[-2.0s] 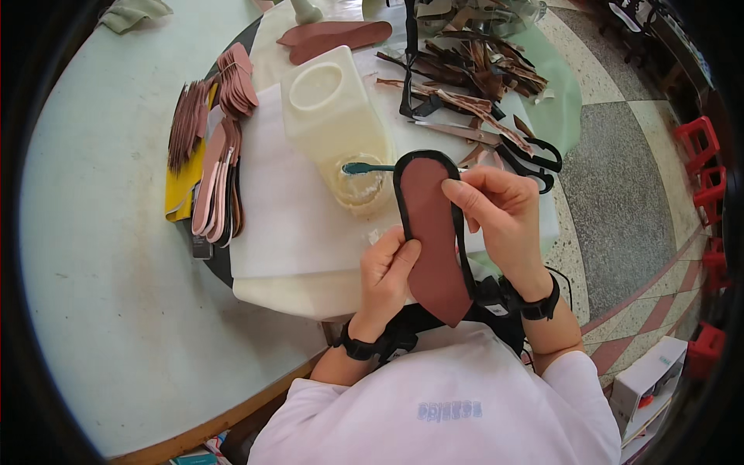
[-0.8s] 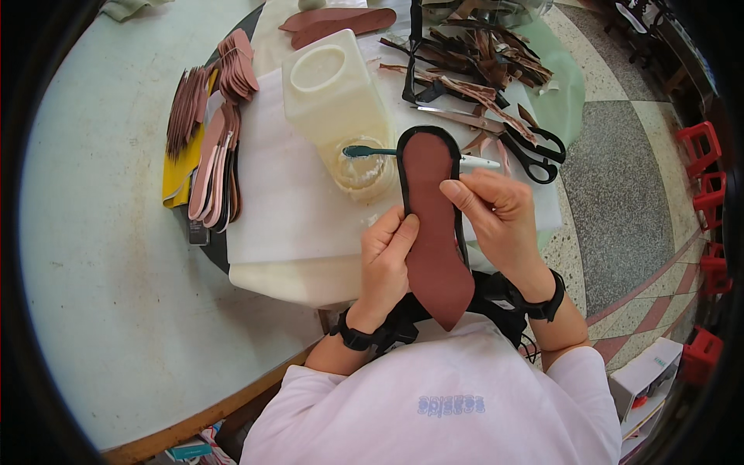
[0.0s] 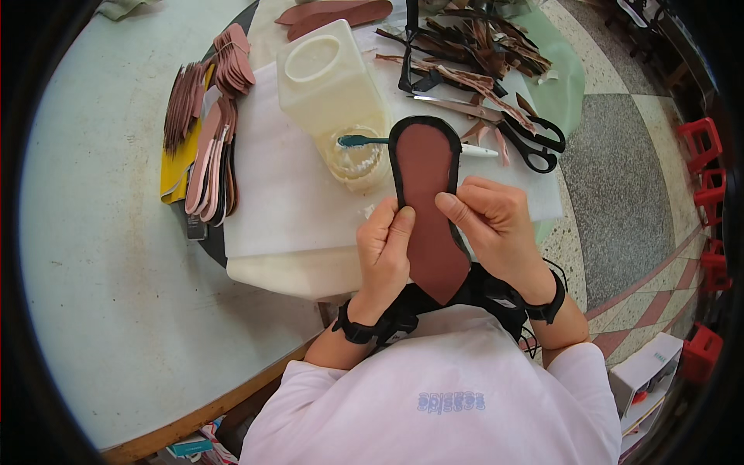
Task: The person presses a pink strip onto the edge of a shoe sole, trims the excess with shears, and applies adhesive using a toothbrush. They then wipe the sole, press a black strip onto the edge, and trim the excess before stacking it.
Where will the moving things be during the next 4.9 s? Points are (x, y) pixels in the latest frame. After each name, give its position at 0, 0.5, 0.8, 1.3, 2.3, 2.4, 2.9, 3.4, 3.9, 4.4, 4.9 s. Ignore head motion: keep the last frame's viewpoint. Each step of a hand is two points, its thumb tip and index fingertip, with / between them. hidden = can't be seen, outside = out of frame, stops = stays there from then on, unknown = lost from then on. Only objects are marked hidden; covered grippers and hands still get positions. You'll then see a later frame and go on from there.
reddish-brown shoe sole with black edge strip: (429, 212) (431, 212) (432, 213) (434, 214) (440, 229) (443, 230) (481, 263) (473, 275) (468, 286) (461, 269) (526, 231)
left hand: (407, 209)/(415, 217) (407, 210)/(412, 221) (412, 207)/(411, 224) (413, 210)/(416, 222) (415, 220)/(425, 228) (424, 220)/(430, 229) (417, 233)/(405, 183) (465, 273)/(473, 243) (440, 271)/(441, 267) (393, 265)/(393, 262) (431, 252)/(435, 243)
right hand: (440, 202)/(465, 217) (444, 214)/(470, 227) (446, 217)/(475, 229) (449, 225)/(477, 234) (450, 252)/(477, 259) (454, 252)/(478, 259) (499, 277)/(530, 272) (495, 289)/(524, 287) (488, 291)/(513, 286) (510, 284)/(514, 248) (551, 246)/(545, 226)

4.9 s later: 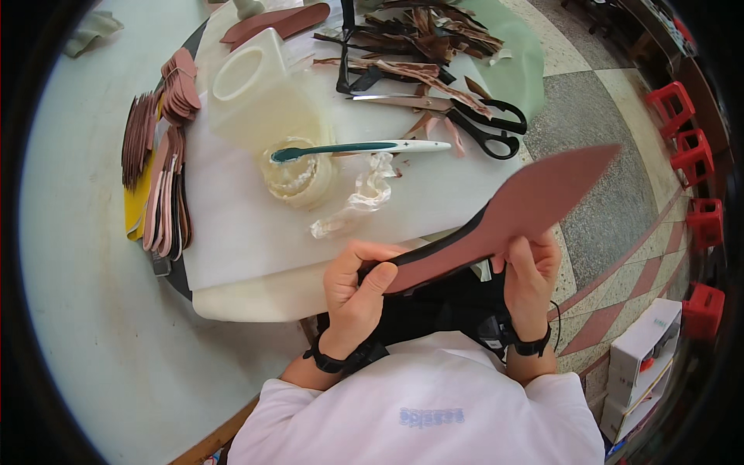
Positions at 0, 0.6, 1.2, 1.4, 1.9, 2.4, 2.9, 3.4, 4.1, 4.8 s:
reddish-brown shoe sole with black edge strip: (494, 228) (447, 217) (436, 212) (441, 215) (442, 217) (495, 266) (504, 297) (506, 310) (507, 305) (512, 241)
left hand: (389, 265)/(392, 255) (420, 246)/(425, 250) (411, 239)/(415, 234) (408, 239)/(414, 237) (410, 242)/(413, 242) (449, 277)/(452, 271) (455, 299)/(457, 296) (455, 303)/(456, 299) (450, 299)/(449, 298) (448, 260)/(453, 254)
right hand: (525, 240)/(517, 219) (468, 231)/(458, 220) (458, 223)/(449, 209) (458, 225)/(450, 211) (469, 224)/(455, 214) (498, 241)/(479, 234) (482, 257)/(460, 234) (468, 262)/(460, 250) (418, 248)/(425, 239) (518, 143)/(506, 119)

